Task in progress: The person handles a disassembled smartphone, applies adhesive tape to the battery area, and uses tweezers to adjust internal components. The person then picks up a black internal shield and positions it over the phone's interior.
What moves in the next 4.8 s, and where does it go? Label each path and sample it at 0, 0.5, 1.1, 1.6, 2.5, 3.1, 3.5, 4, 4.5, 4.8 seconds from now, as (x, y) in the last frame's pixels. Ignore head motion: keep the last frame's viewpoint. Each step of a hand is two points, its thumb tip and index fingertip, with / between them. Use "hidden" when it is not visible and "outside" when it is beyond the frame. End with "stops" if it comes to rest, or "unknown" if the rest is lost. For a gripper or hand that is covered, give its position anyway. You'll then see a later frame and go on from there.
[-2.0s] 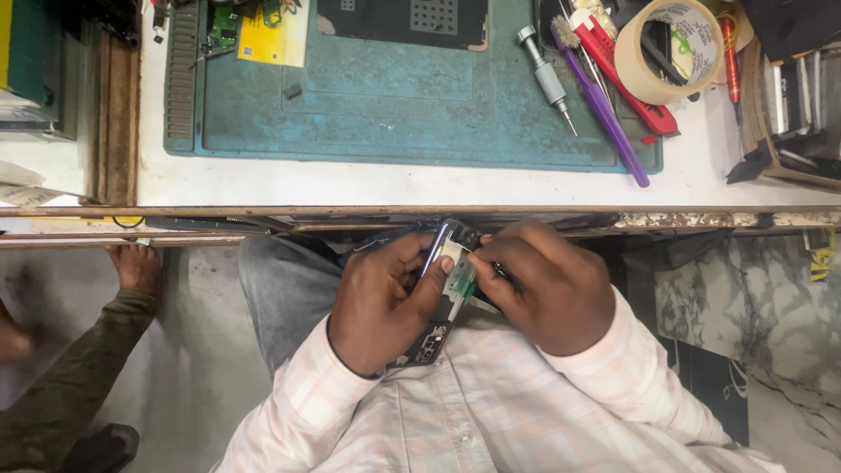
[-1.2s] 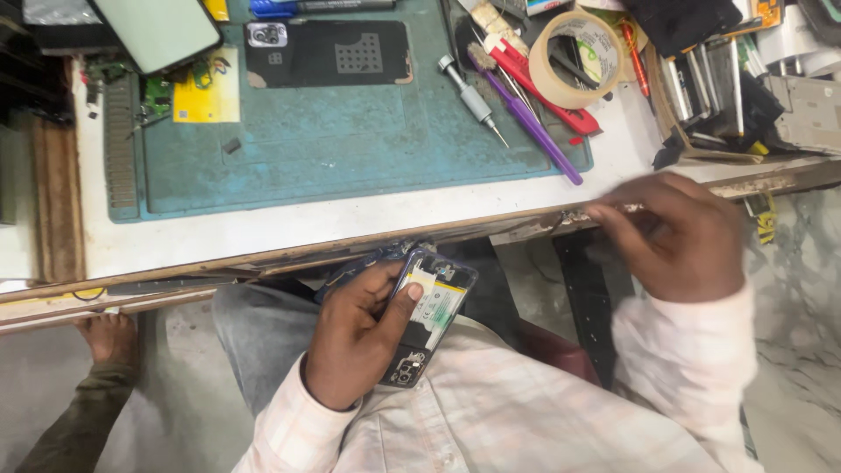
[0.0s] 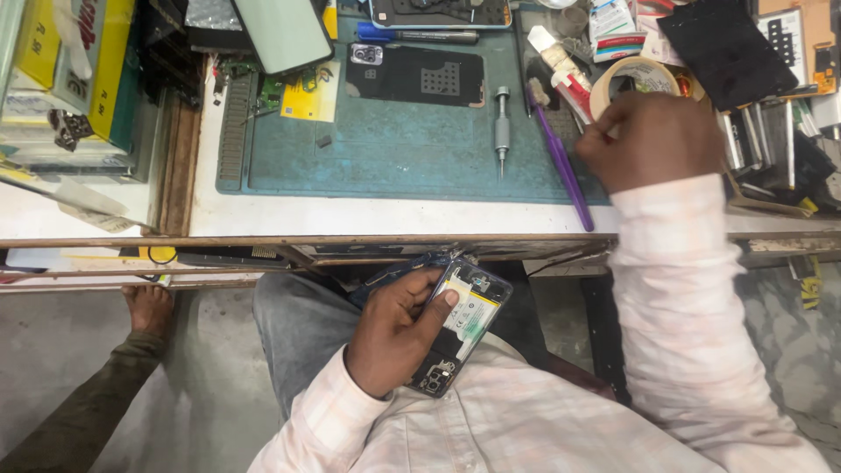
metal tweezers: (581, 125) (584, 244) (490, 283) stops
right hand: (598, 129)/(607, 128) (600, 256)/(591, 215) (509, 296)/(504, 271) (507, 297)/(503, 274) (508, 299)/(495, 274) (507, 301)/(499, 273) stops

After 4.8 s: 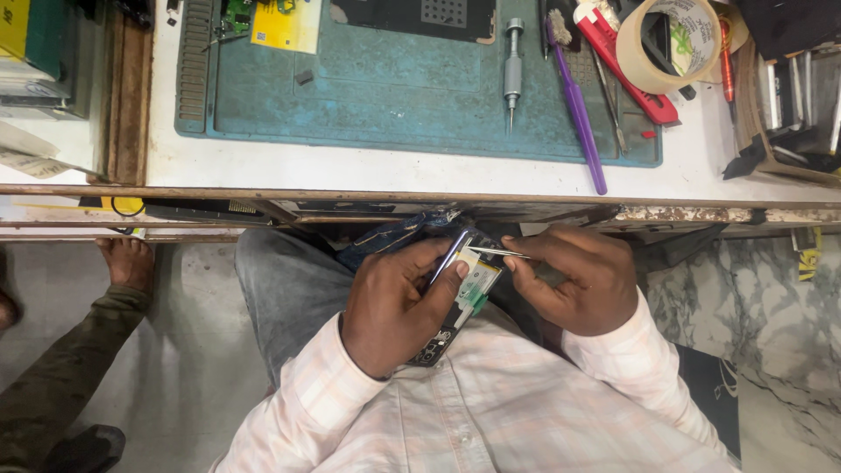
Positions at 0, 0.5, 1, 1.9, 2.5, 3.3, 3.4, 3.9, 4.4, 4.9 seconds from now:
disassembled smartphone: (456, 297) (453, 296) (452, 294) (455, 292) (455, 292) (451, 293) (451, 294) (448, 293) (447, 289) (438, 295)
metal tweezers: (507, 252) (497, 253) (492, 252) (499, 251) (510, 237) (491, 252) (491, 253) (494, 256) (511, 250) (485, 290)
left hand: (463, 269)/(470, 247) (459, 264)/(468, 248) (457, 260)/(466, 243) (460, 262)/(470, 245) (457, 259)/(466, 242) (456, 258)/(465, 245) (457, 255)/(463, 248) (454, 254)/(454, 260) (445, 245)/(453, 243) (450, 258)/(456, 243)
right hand: (514, 260)/(514, 237) (501, 259)/(511, 242) (505, 254)/(513, 256) (504, 260)/(514, 245) (524, 244)/(531, 253) (502, 257)/(507, 250) (502, 258)/(509, 251) (494, 261)/(510, 259) (498, 255)/(513, 242) (466, 253)/(467, 231)

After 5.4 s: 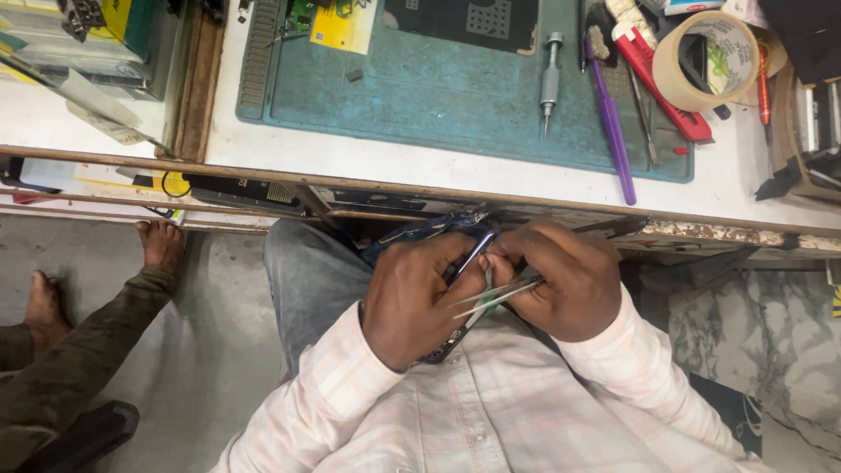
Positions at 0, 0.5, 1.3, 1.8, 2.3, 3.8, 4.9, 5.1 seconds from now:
disassembled smartphone: (464, 294) (463, 300) (455, 302) (450, 299) (447, 292) (453, 277) (409, 272) (413, 272)
metal tweezers: (501, 296) (511, 314) (522, 306) (551, 280) (600, 259) (669, 103) stops
left hand: (479, 267)/(474, 265) (482, 277)/(481, 275) (469, 275)/(465, 273) (466, 263)/(459, 264) (445, 239)/(437, 255) (450, 252)/(456, 214) (381, 255)/(397, 246) (382, 256)/(395, 248)
right hand: (488, 257)/(502, 246) (487, 276)/(502, 260) (493, 273)/(504, 264) (506, 274)/(532, 265) (548, 247)/(534, 235) (478, 259)/(473, 237) (467, 228)/(445, 233) (459, 235)/(438, 232)

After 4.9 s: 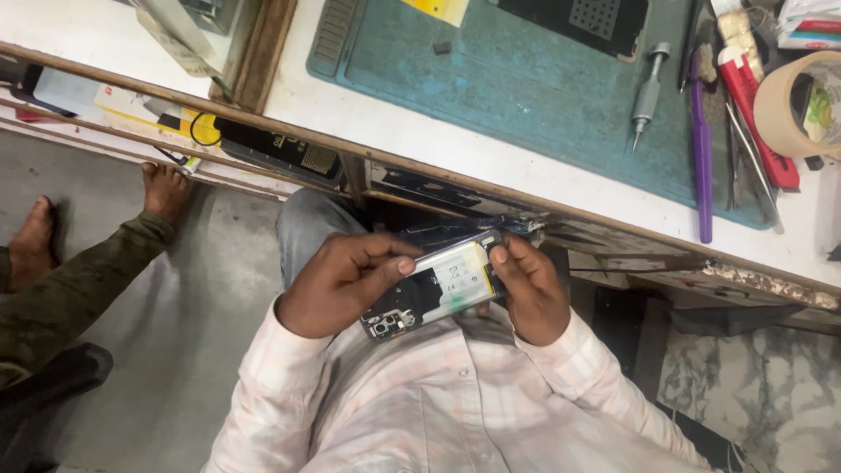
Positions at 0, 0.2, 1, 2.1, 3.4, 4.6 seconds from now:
disassembled smartphone: (434, 286) (436, 286) (435, 291) (425, 283) (306, 269) (163, 332)
left hand: (411, 266)/(426, 258) (409, 266)/(421, 258) (411, 272)/(420, 262) (399, 270)/(413, 257) (301, 321)/(284, 280) (169, 343)/(159, 308)
right hand: (498, 249)/(473, 249) (489, 255)/(465, 248) (471, 260)/(453, 255) (467, 260)/(454, 258) (366, 269)/(359, 255) (224, 334)/(218, 316)

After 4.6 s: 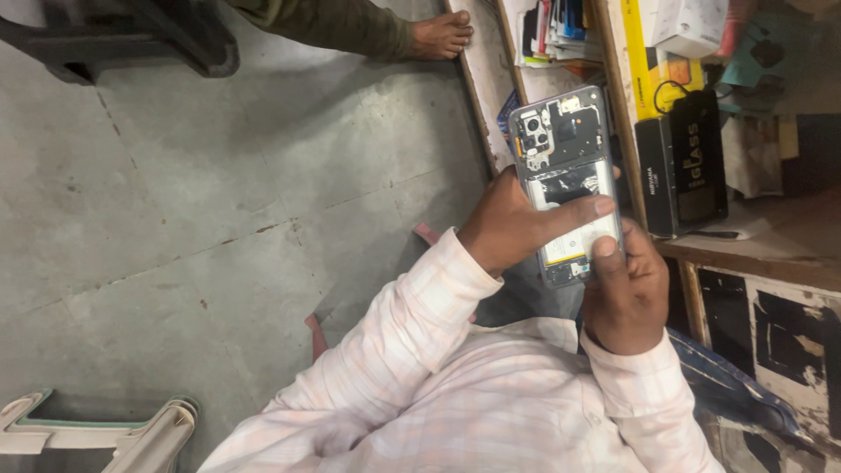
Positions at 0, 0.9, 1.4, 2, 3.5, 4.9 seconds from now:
disassembled smartphone: (568, 187) (574, 189) (574, 190) (574, 192) (576, 197) (710, 316)
left hand: (601, 208)/(604, 176) (607, 208)/(614, 176) (608, 204)/(617, 174) (611, 209)/(617, 178) (615, 212)/(624, 183) (725, 339)/(726, 334)

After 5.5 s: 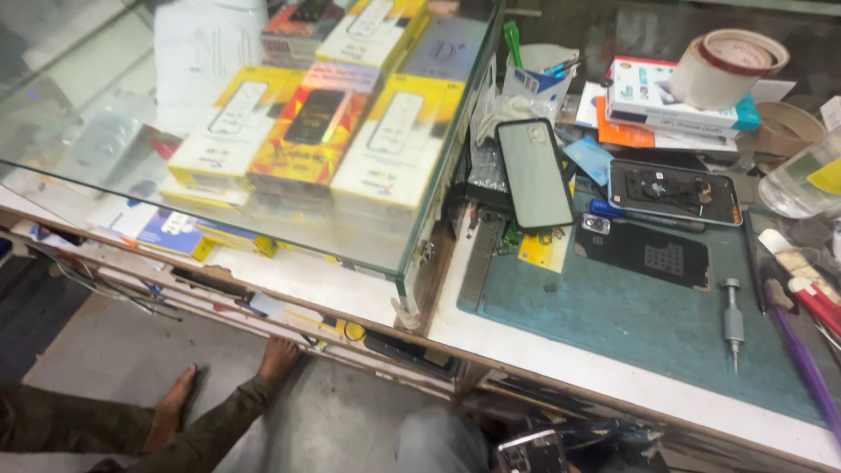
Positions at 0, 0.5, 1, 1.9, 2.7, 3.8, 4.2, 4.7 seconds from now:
disassembled smartphone: (532, 455) (530, 446) (525, 472) outside (519, 472) outside outside outside
left hand: (323, 332)/(323, 317) (552, 457)/(557, 438) (534, 465)/(549, 441) (525, 462)/(547, 450) (523, 462)/(542, 446) (486, 438)/(542, 443) (489, 437)/(548, 446) (511, 449)/(559, 460)

